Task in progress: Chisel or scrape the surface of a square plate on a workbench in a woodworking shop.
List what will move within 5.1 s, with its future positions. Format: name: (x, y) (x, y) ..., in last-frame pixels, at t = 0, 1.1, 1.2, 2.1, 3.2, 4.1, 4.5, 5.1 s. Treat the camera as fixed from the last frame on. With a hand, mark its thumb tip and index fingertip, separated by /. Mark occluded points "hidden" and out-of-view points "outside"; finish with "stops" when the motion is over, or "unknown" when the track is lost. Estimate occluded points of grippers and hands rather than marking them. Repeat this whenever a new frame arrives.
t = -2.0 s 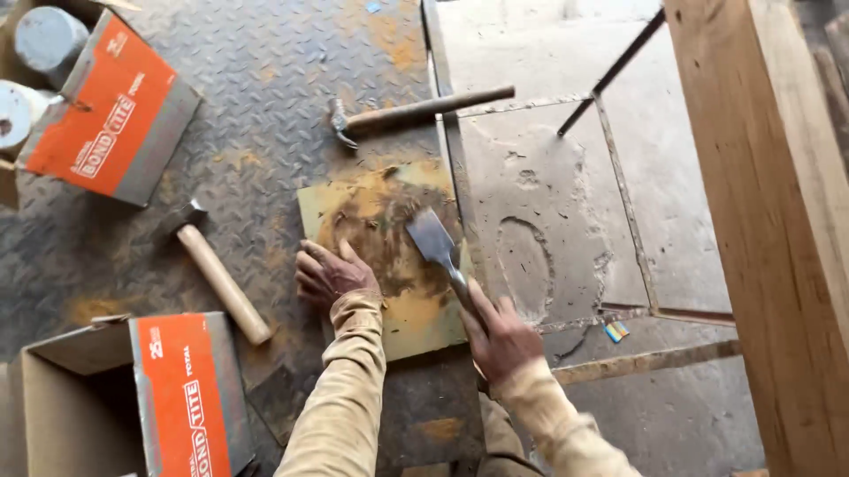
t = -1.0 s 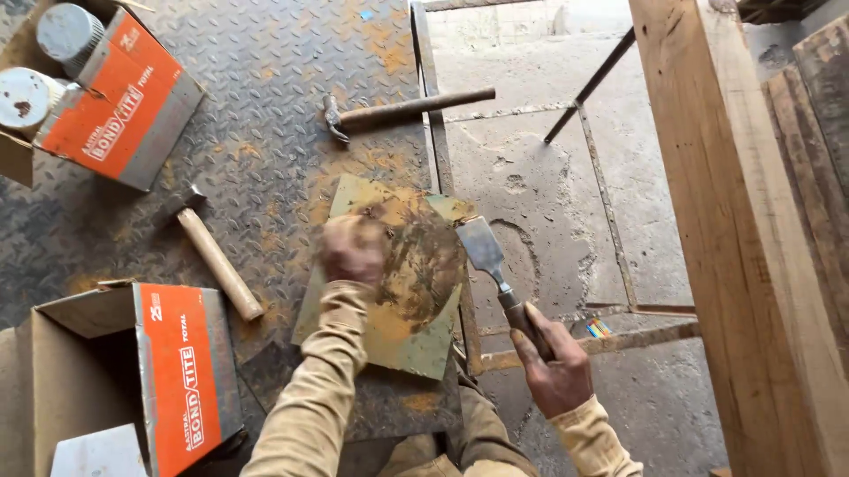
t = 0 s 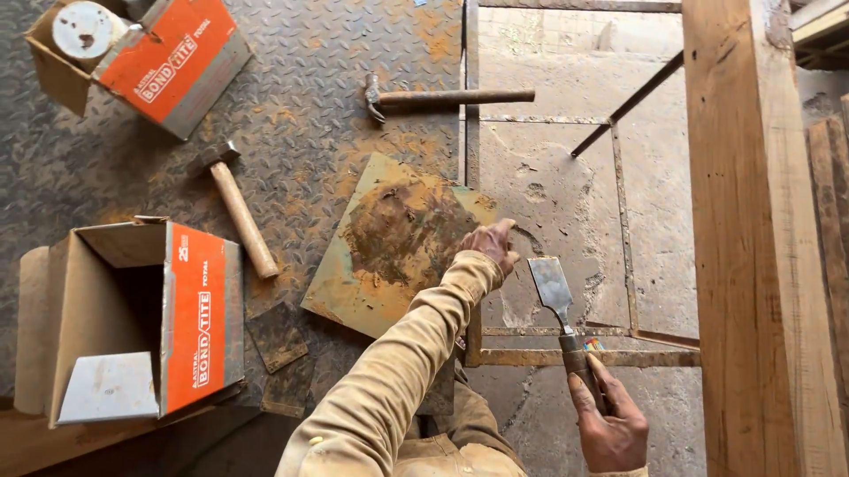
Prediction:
wide-bladed chisel with dark handle: (566, 330) (574, 304) (576, 305) (585, 302) (575, 280) (463, 287) (462, 316) (438, 307)
left hand: (514, 254)/(510, 227) (513, 233)/(507, 249) (496, 209)/(500, 229) (512, 217)/(505, 211) (517, 143)/(508, 105) (336, 267)/(310, 265) (328, 268)/(305, 266) (327, 270)/(308, 267)
right hand: (576, 382)/(594, 355) (582, 354)/(599, 328) (584, 355)/(600, 328) (594, 350)/(609, 326) (587, 325)/(598, 303) (484, 329)/(485, 296) (477, 352)/(478, 319) (458, 348)/(458, 315)

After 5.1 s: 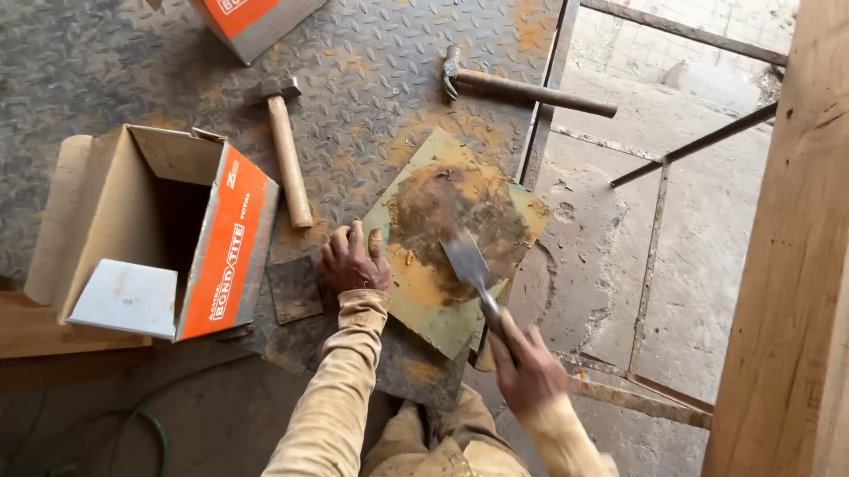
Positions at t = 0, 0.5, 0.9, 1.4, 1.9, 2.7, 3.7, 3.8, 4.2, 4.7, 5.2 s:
wide-bladed chisel with dark handle: (484, 295) (474, 297) (485, 333) (476, 345) (467, 344) (452, 326) (440, 304) (410, 253) (402, 253) (386, 213) (380, 199)
square green plate with brown residue: (447, 237) (444, 235) (440, 229) (440, 229) (436, 221) (422, 203) (405, 181) stops
left hand: (378, 228)/(358, 220) (374, 226)/(354, 217) (366, 229)/(349, 223) (365, 226)/(349, 221) (359, 223)/(345, 218) (343, 219)/(330, 216) (340, 229)/(324, 209) stops
right hand: (494, 342)/(503, 310) (483, 342)/(492, 308) (501, 382)/(508, 347) (487, 391)/(493, 356) (473, 382)/(480, 349) (457, 363)/(465, 329) (452, 351)/(460, 314) (421, 293)/(427, 259) (416, 298)/(421, 263) (401, 246)/(406, 214) (395, 236)/(401, 208)

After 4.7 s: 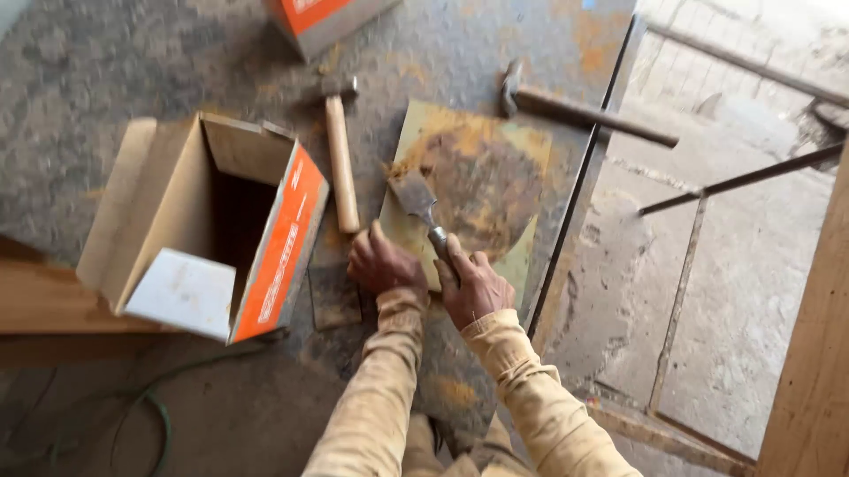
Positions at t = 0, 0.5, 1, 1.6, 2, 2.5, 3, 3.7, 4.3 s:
wide-bladed chisel with dark handle: (434, 231) (430, 217) (450, 236) (456, 249) (449, 236) (449, 243) (465, 265) (466, 230) (471, 187)
right hand: (446, 266)/(454, 234) (442, 256)/(451, 228) (456, 276)/(466, 248) (465, 297)/(476, 260) (454, 274)/(467, 243) (453, 286)/(467, 254) (474, 311)/(484, 278) (467, 265)/(481, 235) (470, 216)/(484, 194)

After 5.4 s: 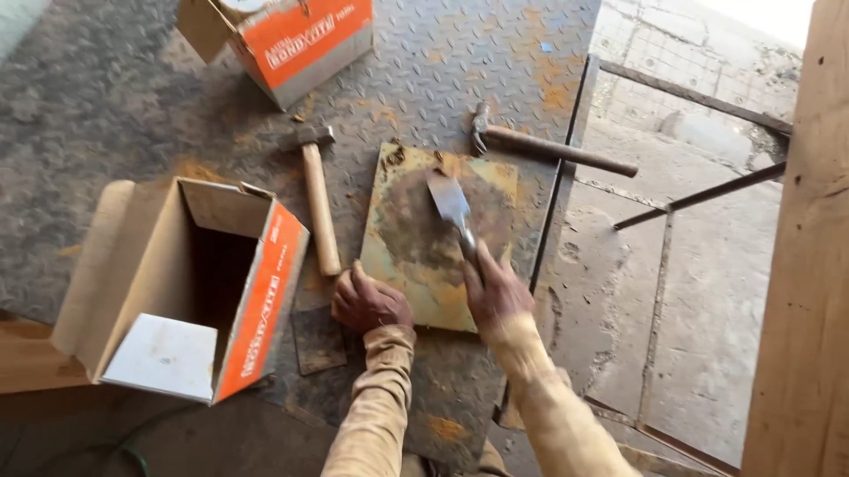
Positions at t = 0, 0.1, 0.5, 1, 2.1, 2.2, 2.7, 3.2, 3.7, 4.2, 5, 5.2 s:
wide-bladed chisel with dark handle: (464, 232) (470, 259) (467, 237) (468, 242) (428, 234) (472, 274) (549, 401) (531, 378) (517, 340) (513, 316) (509, 316) (506, 282)
square green plate with brown residue: (439, 237) (439, 231) (434, 233) (437, 233) (439, 237) (440, 238) (440, 251) (456, 270) (454, 274) (445, 276) (446, 268) (445, 264)
left hand: (366, 274)/(354, 258) (365, 275)/(356, 258) (368, 276)/(356, 260) (367, 276)/(356, 259) (369, 277)/(358, 262) (371, 275)/(359, 263) (390, 291)/(361, 281) (463, 327)/(449, 300) (473, 324)/(458, 288) stops
right hand: (462, 261)/(473, 238) (472, 293)/(486, 263) (470, 274)/(482, 246) (474, 282)/(486, 254) (438, 270)/(446, 241) (481, 316)/(491, 285) (560, 454)/(576, 421) (536, 432)/(553, 401) (515, 384)/(532, 356) (511, 357)/(526, 328) (509, 365)/(523, 330) (506, 320)/(516, 290)

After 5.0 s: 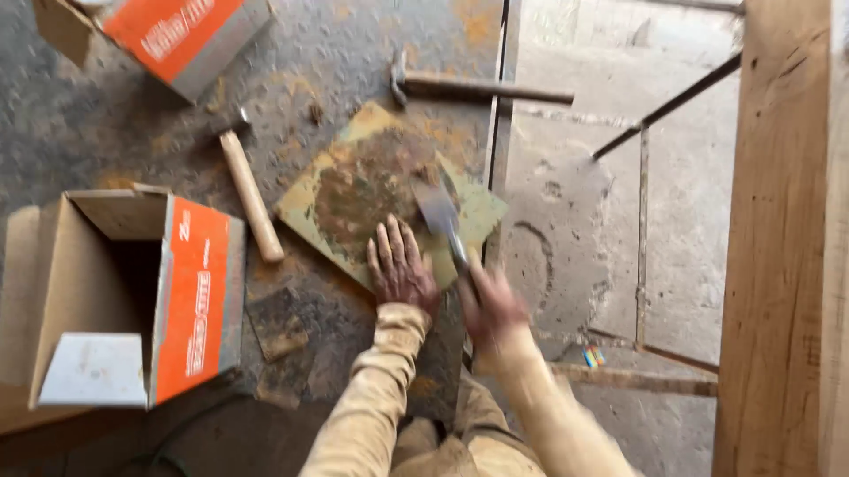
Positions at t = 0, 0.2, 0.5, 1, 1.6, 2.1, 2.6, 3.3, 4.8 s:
wide-bladed chisel with dark handle: (454, 240) (444, 207) (444, 206) (428, 170) (412, 149) (406, 153) (376, 115) (493, 274) (451, 314)
left hand: (426, 253)/(401, 223) (424, 255)/(402, 224) (424, 253)/(400, 218) (428, 250)/(402, 217) (428, 245)/(402, 216) (430, 243)/(402, 213) (430, 245)/(401, 213) (392, 231)/(365, 207) (325, 190)/(293, 185)
right hand: (462, 286)/(471, 250) (451, 244)/(457, 214) (451, 246)/(459, 209) (437, 212)/(446, 182) (422, 181)/(430, 157) (422, 184)/(427, 164) (382, 136)/(388, 128) (514, 322)/(520, 286) (481, 354)/(468, 320)

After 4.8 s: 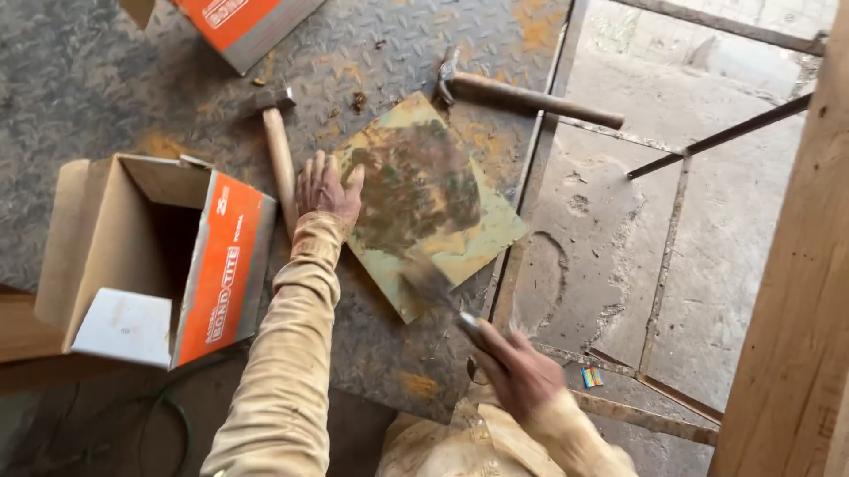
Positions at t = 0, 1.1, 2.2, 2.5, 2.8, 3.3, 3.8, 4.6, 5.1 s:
wide-bladed chisel with dark handle: (459, 317) (422, 258) (464, 235) (486, 276) (463, 207) (512, 247) (517, 248) (498, 343) (486, 394)
square green plate with brown residue: (418, 208) (435, 201) (432, 212) (426, 209) (440, 209) (436, 209) (435, 205) (421, 218) (409, 204)
left hand: (362, 167)/(331, 155) (362, 130)/(334, 141) (396, 197)/(341, 166) (421, 263)/(381, 224) (460, 318)/(411, 283) (458, 318)/(407, 284) (460, 318)/(418, 280) (504, 303)/(478, 259) (404, 275)/(417, 275)
right hand: (479, 361)/(475, 326) (439, 297)/(440, 263) (474, 277)/(480, 242) (498, 323)/(508, 288) (470, 241)/(480, 209) (524, 292)/(533, 262) (524, 286)/(537, 255) (521, 392)/(527, 356) (521, 434)/(517, 404)

